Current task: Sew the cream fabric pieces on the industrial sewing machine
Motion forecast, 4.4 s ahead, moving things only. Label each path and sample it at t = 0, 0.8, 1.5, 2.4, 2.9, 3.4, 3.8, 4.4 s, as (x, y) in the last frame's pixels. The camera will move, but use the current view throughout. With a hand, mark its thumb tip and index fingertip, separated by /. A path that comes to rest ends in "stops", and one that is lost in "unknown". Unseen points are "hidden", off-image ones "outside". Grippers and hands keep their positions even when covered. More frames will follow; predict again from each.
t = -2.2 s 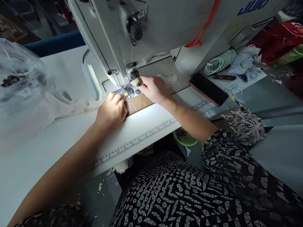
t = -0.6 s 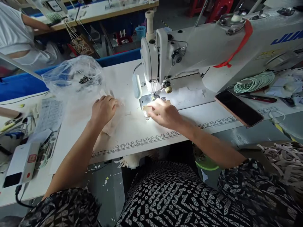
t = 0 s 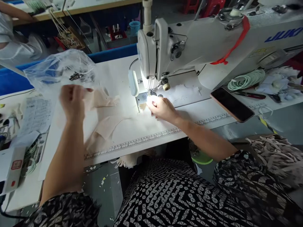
cream sheer fabric piece: (97, 98) (136, 117) (136, 118) (135, 119) (136, 119) (140, 115) (142, 108) (142, 105)
left hand: (78, 88)/(80, 89) (145, 105)/(141, 109) (147, 105)/(144, 107) (147, 106)/(143, 108) (147, 107)/(144, 108) (147, 115)/(151, 111) (150, 110)/(151, 106) (153, 107)/(154, 108)
right hand: (149, 104)/(149, 108) (150, 111)/(151, 111) (155, 109)/(154, 109) (155, 109)/(154, 110) (153, 110)/(152, 110) (153, 110)/(153, 110) (161, 99)/(158, 100) (162, 101)/(158, 102)

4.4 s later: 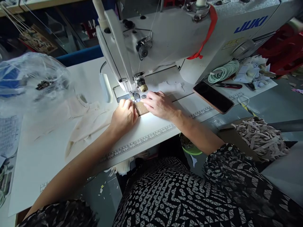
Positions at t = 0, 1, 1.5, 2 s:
cream sheer fabric piece: (87, 126) (87, 126) (87, 126) (65, 145)
cream sheer fabric piece: (125, 108) (125, 106) (124, 105) (108, 133)
left hand: (137, 110)/(139, 110) (134, 109)/(136, 108) (131, 107)/(134, 105) (115, 111)/(114, 111)
right hand: (146, 102)/(143, 104) (138, 90)/(142, 95) (142, 93)/(146, 98) (121, 152)/(114, 130)

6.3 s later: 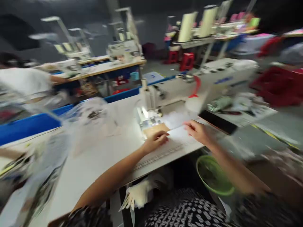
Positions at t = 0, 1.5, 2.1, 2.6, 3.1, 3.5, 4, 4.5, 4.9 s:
cream sheer fabric piece: hidden hidden hidden hidden hidden (110, 129) (114, 136) (114, 139) (108, 139)
left hand: (170, 136)/(173, 137) (177, 117)/(173, 114) (176, 115)/(175, 115) (168, 132)/(167, 137) (139, 133)/(141, 135) (125, 131)/(125, 131) (113, 135)/(113, 129) (120, 135)/(118, 137) (113, 126)/(110, 129)
right hand: (186, 125)/(185, 124) (181, 116)/(182, 118) (181, 117)/(180, 117) unknown

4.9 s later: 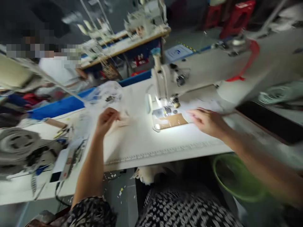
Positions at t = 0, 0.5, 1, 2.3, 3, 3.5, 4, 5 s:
cream sheer fabric piece: (115, 128) (145, 133) (149, 131) (158, 128) (157, 121) (156, 121) (157, 121) hidden
left hand: (119, 114)/(118, 117) (162, 122)/(159, 124) (163, 120)/(161, 121) (165, 130)/(168, 126) (167, 124)/(168, 121) stops
right hand: (193, 120)/(187, 117) (167, 129)/(168, 126) (169, 127)/(166, 123) (170, 125)/(168, 124) (178, 117)/(176, 119) (174, 110)/(175, 112) (173, 107)/(177, 111) unknown

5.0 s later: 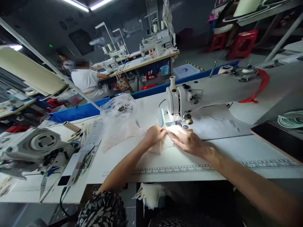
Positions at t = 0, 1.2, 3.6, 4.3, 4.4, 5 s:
cream sheer fabric piece: hidden (129, 138) (160, 145) (163, 144) (163, 146) (164, 136)

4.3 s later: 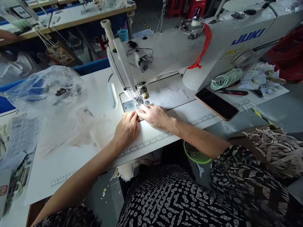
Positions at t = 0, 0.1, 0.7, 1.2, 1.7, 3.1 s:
cream sheer fabric piece: (125, 126) (126, 127) (125, 117) (126, 115) (126, 114) (107, 131)
left hand: (136, 122)/(140, 115) (136, 122)/(140, 115) (137, 115)/(139, 111) (137, 115)/(139, 110) (136, 115)/(138, 109) (118, 109)/(117, 109)
right hand: (144, 114)/(139, 113) (143, 115)/(138, 113) (152, 107)/(145, 105) (151, 107)/(146, 107) (145, 94)/(145, 101) (125, 144)/(120, 128)

